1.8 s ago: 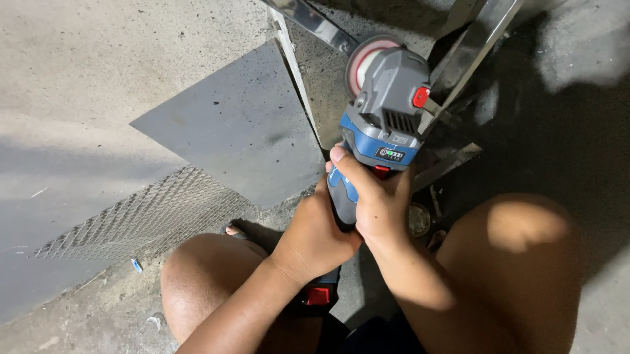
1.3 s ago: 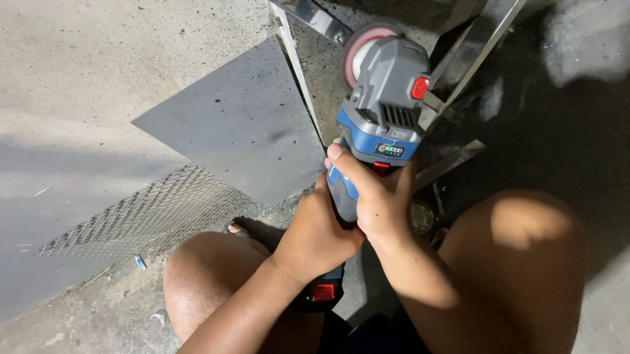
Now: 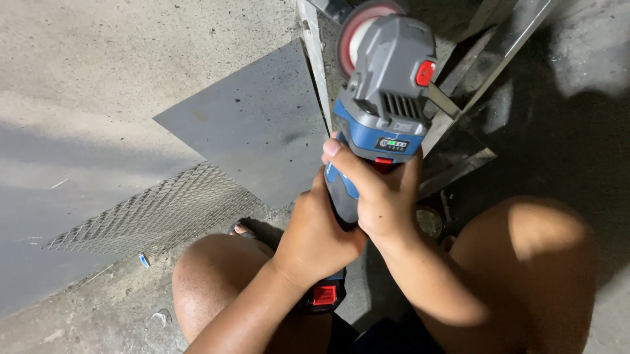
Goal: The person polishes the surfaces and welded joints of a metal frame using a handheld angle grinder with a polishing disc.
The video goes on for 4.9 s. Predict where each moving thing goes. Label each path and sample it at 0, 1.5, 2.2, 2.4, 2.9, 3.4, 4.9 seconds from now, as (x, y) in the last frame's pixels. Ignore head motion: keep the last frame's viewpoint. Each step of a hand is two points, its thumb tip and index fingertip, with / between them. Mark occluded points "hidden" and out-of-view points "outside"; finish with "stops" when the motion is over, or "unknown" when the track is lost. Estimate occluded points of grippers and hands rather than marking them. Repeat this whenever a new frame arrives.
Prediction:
blue and gray cordless angle grinder: (366, 140) (383, 145) (360, 127) (345, 123) (368, 134) (384, 140) (366, 139)
left hand: (357, 225)/(343, 180) (370, 229)/(342, 181) (350, 220)/(333, 172) (344, 214)/(326, 168) (355, 224)/(332, 175) (367, 228)/(343, 181) (351, 229)/(339, 182)
right hand: (336, 152)/(360, 113) (353, 141)/(367, 140) (319, 125)/(339, 118) (301, 128)/(319, 117) (329, 134)/(345, 131) (353, 138)/(363, 141) (335, 150)/(348, 125)

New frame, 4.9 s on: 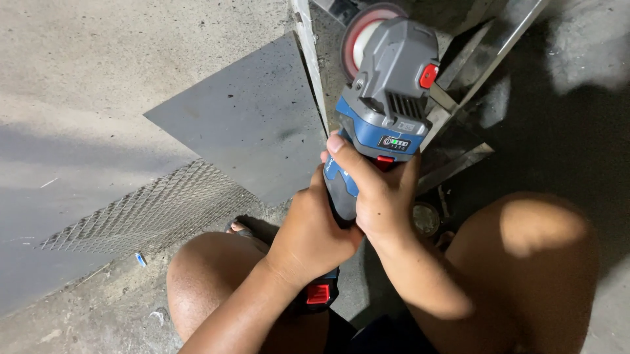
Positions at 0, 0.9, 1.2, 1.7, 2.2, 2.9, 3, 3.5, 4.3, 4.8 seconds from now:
blue and gray cordless angle grinder: (368, 137) (368, 131) (359, 126) (379, 134) (392, 136) (382, 135) (375, 135) (382, 138) (384, 135) (390, 139)
left hand: (353, 227)/(341, 180) (357, 223)/(345, 168) (360, 217)/(346, 165) (360, 225)/(347, 172) (369, 224)/(345, 172) (370, 221)/(346, 171) (371, 216)/(347, 169) (371, 221)/(347, 172) (372, 221)/(349, 174) (373, 222)/(353, 184)
right hand: (338, 147)/(351, 122) (339, 144)/(368, 105) (330, 139)/(354, 99) (351, 143)/(372, 112) (360, 134)/(378, 132) (348, 130)/(369, 125) (341, 131)/(365, 121) (348, 134)/(370, 126) (348, 133)/(366, 126) (360, 134)/(381, 133)

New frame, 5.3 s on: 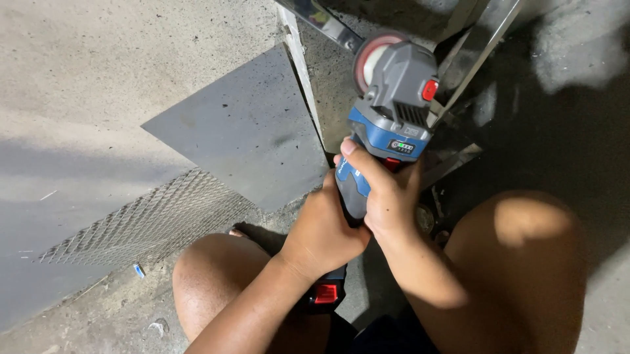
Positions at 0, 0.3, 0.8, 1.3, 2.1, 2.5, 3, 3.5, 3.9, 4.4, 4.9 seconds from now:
blue and gray cordless angle grinder: (378, 141) (379, 140) (383, 141) (375, 132) (384, 136) (360, 125) (356, 130) (365, 137) (372, 140) (375, 147) (384, 133)
left hand: (370, 223)/(343, 182) (369, 223)/(345, 182) (369, 228)/(345, 182) (371, 220)/(342, 176) (367, 223)/(346, 177) (354, 212)/(334, 168) (352, 221)/(331, 162) (353, 226)/(335, 181) (354, 226)/(334, 180) (354, 230)/(337, 184) (364, 219)/(341, 171)
right hand: (341, 139)/(370, 129) (342, 138)/(370, 129) (346, 141)/(368, 136) (325, 137)/(356, 119) (345, 140)/(371, 132) (315, 126)/(342, 112) (321, 144)/(339, 108) (333, 148)/(347, 118) (335, 141)/(364, 129) (342, 140)/(369, 136) (341, 129)/(369, 122)

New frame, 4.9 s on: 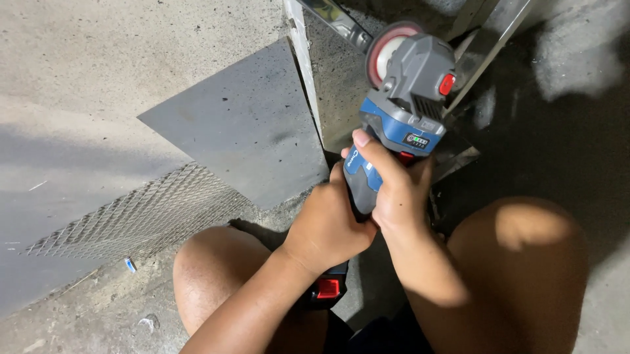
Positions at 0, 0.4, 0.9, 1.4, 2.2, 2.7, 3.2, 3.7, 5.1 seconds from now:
blue and gray cordless angle grinder: (393, 134) (398, 132) (398, 141) (401, 141) (399, 141) (393, 136) (400, 130) (400, 142) (349, 119)
left hand: (369, 219)/(345, 171) (374, 217)/(348, 171) (371, 222)/(346, 179) (377, 222)/(350, 180) (373, 219)/(347, 182) (374, 221)/(346, 177) (379, 217)/(349, 170) (372, 217)/(345, 179) (345, 206)/(319, 160)
right hand: (352, 129)/(379, 123) (359, 130)/(379, 125) (362, 136)/(381, 135) (365, 135)/(391, 134) (367, 136)/(375, 140) (353, 130)/(377, 129) (361, 126)/(382, 119) (367, 135)/(375, 139) (299, 121)/(330, 92)

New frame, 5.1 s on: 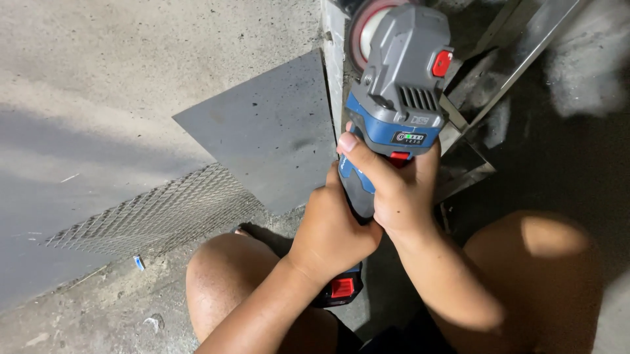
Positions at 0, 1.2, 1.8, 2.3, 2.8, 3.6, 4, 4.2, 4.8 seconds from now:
blue and gray cordless angle grinder: (382, 135) (413, 154) (382, 147) (393, 141) (400, 139) stops
left hand: (371, 219)/(345, 172) (388, 234)/(364, 189) (377, 225)/(354, 180) (383, 226)/(360, 178) (384, 225)/(362, 180) (386, 229)/(364, 187) (390, 226)/(367, 184) stops
right hand: (337, 135)/(368, 109) (380, 149)/(403, 144) (356, 158)/(378, 119) (365, 152)/(384, 122) (371, 150)/(393, 119) (370, 151)/(397, 116) (369, 146)/(394, 117) (367, 147)/(393, 118) (371, 150)/(390, 122)

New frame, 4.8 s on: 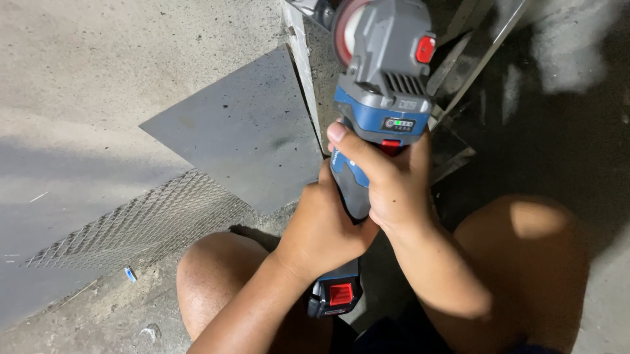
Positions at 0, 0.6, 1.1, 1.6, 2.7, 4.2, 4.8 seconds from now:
blue and gray cordless angle grinder: (371, 122) (397, 135) (392, 136) (398, 144) (395, 140) (396, 146) (390, 148)
left hand: (372, 217)/(346, 176) (379, 227)/(349, 181) (375, 226)/(349, 178) (371, 225)/(346, 183) (375, 227)/(347, 181) (372, 229)/(350, 180) (365, 230)/(342, 185)
right hand: (339, 138)/(355, 107) (358, 129)/(377, 134) (354, 132)/(377, 131) (363, 135)/(375, 141) (354, 133)/(375, 136) (361, 142)/(388, 140) (354, 143)/(375, 141)

